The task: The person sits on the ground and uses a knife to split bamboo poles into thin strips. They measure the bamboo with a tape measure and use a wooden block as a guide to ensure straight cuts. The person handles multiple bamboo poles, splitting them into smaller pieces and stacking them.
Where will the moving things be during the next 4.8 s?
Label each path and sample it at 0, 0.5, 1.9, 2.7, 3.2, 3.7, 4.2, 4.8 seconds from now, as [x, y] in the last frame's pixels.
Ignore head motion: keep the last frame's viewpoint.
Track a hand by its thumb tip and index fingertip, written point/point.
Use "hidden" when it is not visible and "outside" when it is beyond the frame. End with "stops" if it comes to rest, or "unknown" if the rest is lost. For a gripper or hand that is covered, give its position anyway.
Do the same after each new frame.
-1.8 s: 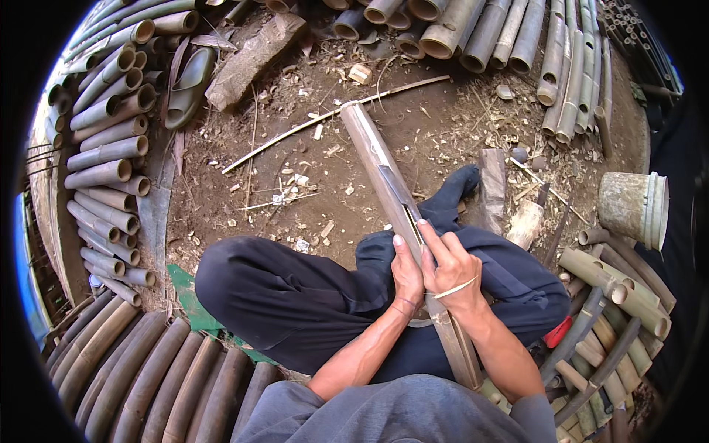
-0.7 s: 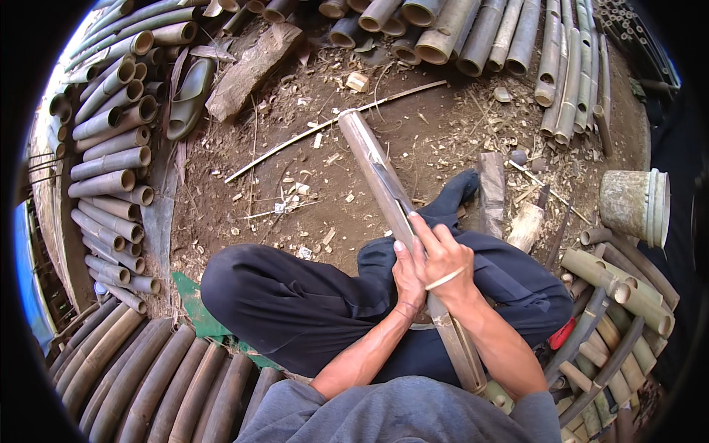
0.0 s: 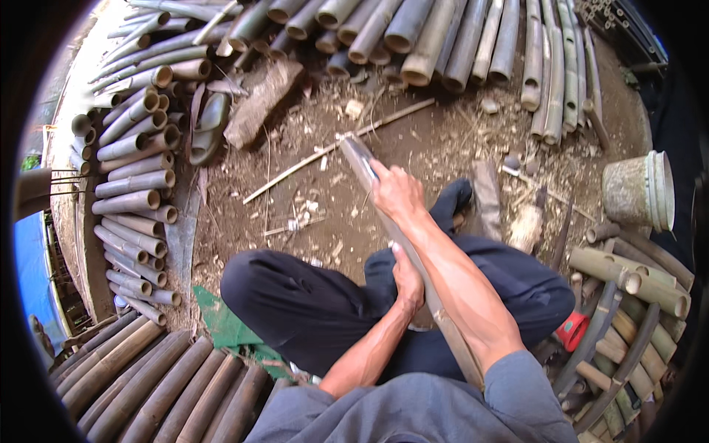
slotted bamboo tube: [410, 253] [410, 259] [412, 260] [406, 257] [412, 264] stops
blue-handled knife: [371, 168] [452, 297] [402, 228] [364, 171] [457, 293] [463, 354] [461, 347] [424, 267]
left hand: [391, 248]/[415, 249] [383, 251]/[422, 253] [388, 251]/[419, 249] [385, 245]/[411, 244] stops
right hand: [375, 184]/[375, 168] [472, 329]/[469, 305] [414, 250]/[410, 228] [369, 183]/[370, 172] [474, 328]/[473, 303] [477, 386]/[478, 366] [478, 379]/[476, 359] [440, 298]/[438, 275]

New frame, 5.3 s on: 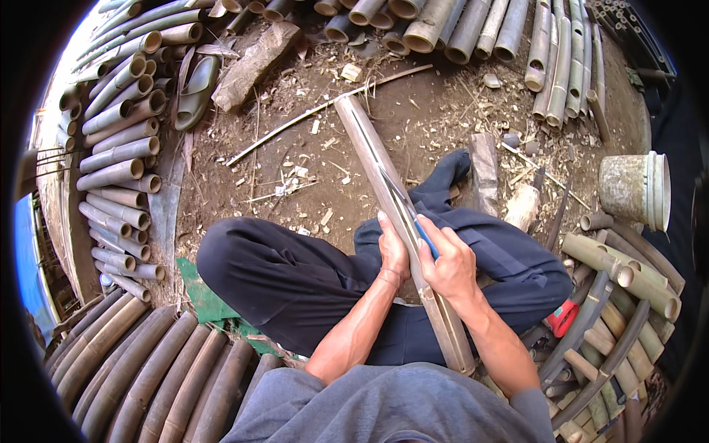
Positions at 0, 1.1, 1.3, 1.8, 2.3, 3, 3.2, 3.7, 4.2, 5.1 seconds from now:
slotted bamboo tube: [404, 229] [409, 227] [405, 229] [419, 224] [411, 231] [413, 227] [410, 224] stops
blue-handled knife: [409, 210] [369, 134] [365, 126] [386, 110] [472, 266] [442, 292] [439, 281] [426, 241] [401, 178] [389, 152]
left hand: [378, 216]/[413, 219] [382, 211]/[405, 217] [383, 208]/[408, 216] [394, 212]/[423, 225] [378, 205]/[419, 214] [384, 210]/[421, 220] [382, 208]/[420, 220] [385, 210]/[423, 223] stops
right hand: [425, 243]/[423, 217] [376, 147]/[377, 137] [371, 140]/[371, 128] [394, 125]/[396, 116] [476, 315]/[486, 281] [455, 331]/[455, 307] [451, 316]/[450, 290] [438, 272]/[438, 245] [413, 204]/[412, 180] [400, 171]/[396, 149]

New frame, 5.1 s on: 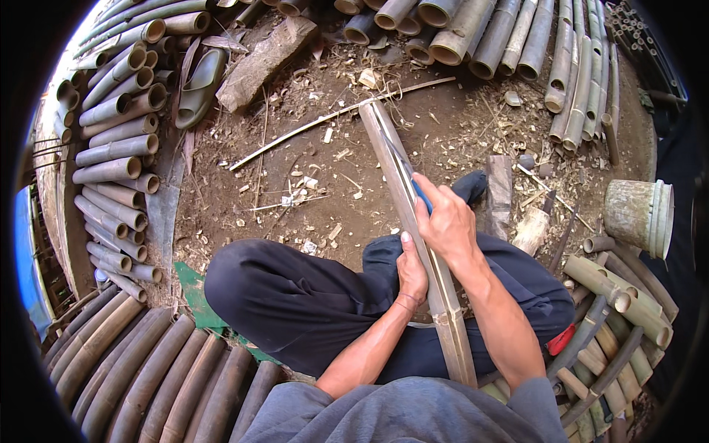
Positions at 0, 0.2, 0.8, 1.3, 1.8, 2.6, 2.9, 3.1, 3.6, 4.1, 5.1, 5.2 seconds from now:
blue-handled knife: [410, 175] [402, 162] [424, 155] [463, 306] [449, 277] [442, 249] [426, 205] [417, 190] [396, 131] [497, 260] [458, 270] [457, 269]
left hand: [404, 233]/[426, 238] [404, 234]/[427, 241] [391, 235]/[429, 238] [398, 234]/[438, 245] [398, 235]/[436, 245] [398, 232]/[431, 241] [399, 235]/[427, 231] [397, 232]/[424, 228] [402, 232]/[430, 242] [416, 234]/[433, 244] stops
right hand: [420, 197]/[417, 172] [413, 185]/[412, 161] [439, 193]/[441, 166] [475, 341]/[477, 315] [461, 311]/[461, 286] [456, 285]/[456, 260] [439, 234]/[438, 210] [431, 218]/[430, 195] [409, 150]/[405, 137] [498, 307]/[512, 275] [464, 308]/[470, 284] [463, 307]/[470, 283]

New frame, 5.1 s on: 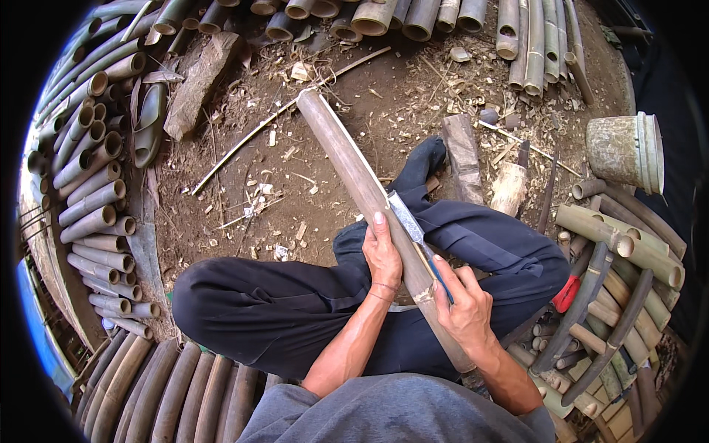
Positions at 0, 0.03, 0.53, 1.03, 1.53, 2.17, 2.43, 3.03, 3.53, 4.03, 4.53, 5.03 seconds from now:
slotted bamboo tube: [393, 233] [392, 232] [389, 228] [385, 223] [402, 234] [486, 171] hidden [381, 191] [400, 190] stops
blue-handled knife: [422, 246] [421, 245] [382, 179] [352, 138] [345, 108] [613, 291] [513, 282] [518, 277] [521, 273] [521, 270] stops
thin bamboo strip: [284, 109] [284, 109] [284, 109] [284, 109] [284, 109] [284, 109] [284, 109] [284, 109] [284, 109] [306, 65] [521, 182] [506, 186]
black-handled machete: [523, 156] [523, 156] [523, 156] [523, 156] [523, 156] [523, 156] [523, 156] [523, 156] [523, 156] [523, 156] [522, 217] [486, 265]
left hand: [375, 214]/[392, 217] [374, 214]/[391, 216] [374, 212]/[389, 212] [373, 215]/[389, 212] [367, 211]/[397, 214] [367, 21]/[363, 21] [432, 38]/outside [349, 209]/[354, 172] [234, 127]/[249, 136] [200, 67]/[197, 60] [408, 46]/[472, 102] [467, 128]/[462, 168]
right hand: [438, 285]/[438, 259] [438, 284]/[437, 258] [400, 212]/[397, 186] [369, 164]/[365, 142] [351, 129]/[351, 122] [603, 291]/[604, 282] [504, 282]/[511, 277] [447, 300]/[455, 296] [505, 280]/[511, 279] [503, 245]/[514, 237] [523, 243]/[514, 238] [468, 305]/[475, 296]

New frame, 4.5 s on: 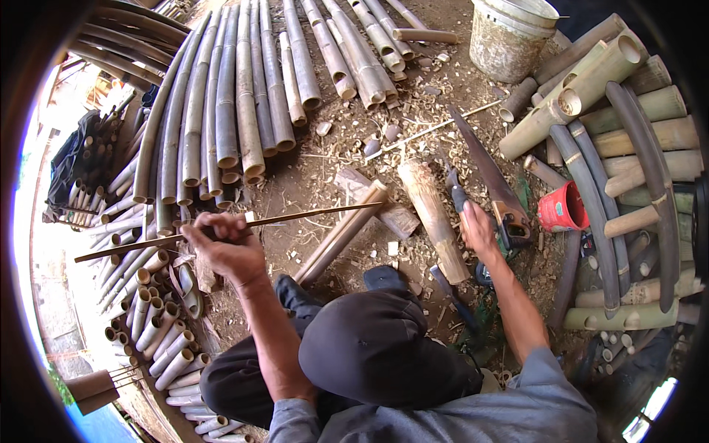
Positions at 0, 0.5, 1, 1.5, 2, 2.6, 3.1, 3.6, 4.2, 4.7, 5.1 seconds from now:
thin bamboo strip: [233, 226] [265, 222] [263, 233] [268, 240] [233, 171] [285, 98] [339, 111] [174, 125] [296, 210] stops
thin bamboo strip: [433, 128] [433, 128] [433, 128] [433, 128] [433, 128] [433, 128] [433, 128] [433, 128] [433, 128] [408, 119] outside
black-handled machete: [456, 190] [442, 255] [435, 255] [436, 254] [464, 238] [475, 208] [536, 31] [460, 188] [429, 234] stops
left hand: [183, 228]/[211, 218] [231, 219]/[267, 226] [229, 232]/[261, 240] [230, 240]/[259, 245] [215, 146]/[254, 172] [296, 71]/[329, 106] [357, 98]/[374, 120] [174, 78]/[205, 92] [306, 205]/[308, 195] [342, 196]/[339, 194] [377, 161]/[388, 162]
right hand: [467, 210]/[466, 213] [455, 299]/[464, 287] [449, 287]/[460, 277] [451, 290]/[462, 287] [466, 283]/[473, 276] [479, 262]/[485, 251] [560, 157]/[560, 122] [481, 233]/[497, 206] [430, 181]/[431, 168] [402, 124]/[396, 121] outside

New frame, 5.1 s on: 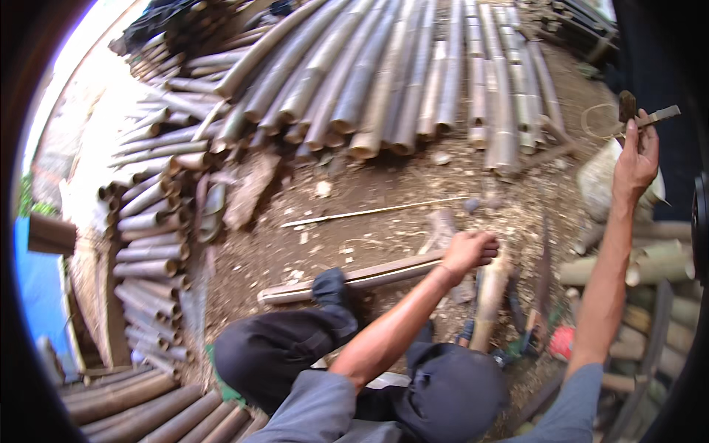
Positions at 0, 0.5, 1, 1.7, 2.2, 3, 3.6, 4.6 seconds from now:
thin bamboo strip: [640, 122] [458, 231] [393, 225] [374, 236] [384, 244] [378, 248] [531, 172] [525, 197]
black-handled machete: [471, 310] [471, 310] [472, 291] [492, 328] [466, 330] [475, 327] [542, 314] hidden
left hand: [486, 232]/[491, 236] [421, 212]/[430, 207] [377, 207]/[383, 207] [336, 209]/[365, 234] [351, 222]/[374, 246] [335, 232]/[359, 251] [543, 179]/[518, 211] [535, 207]/[526, 215]
right hand: [626, 123]/[631, 114] [528, 271]/[532, 258] [460, 323]/[474, 308] [478, 368]/[494, 351] [463, 363]/[473, 358] [467, 360]/[475, 364] [518, 353]/[516, 351] unknown

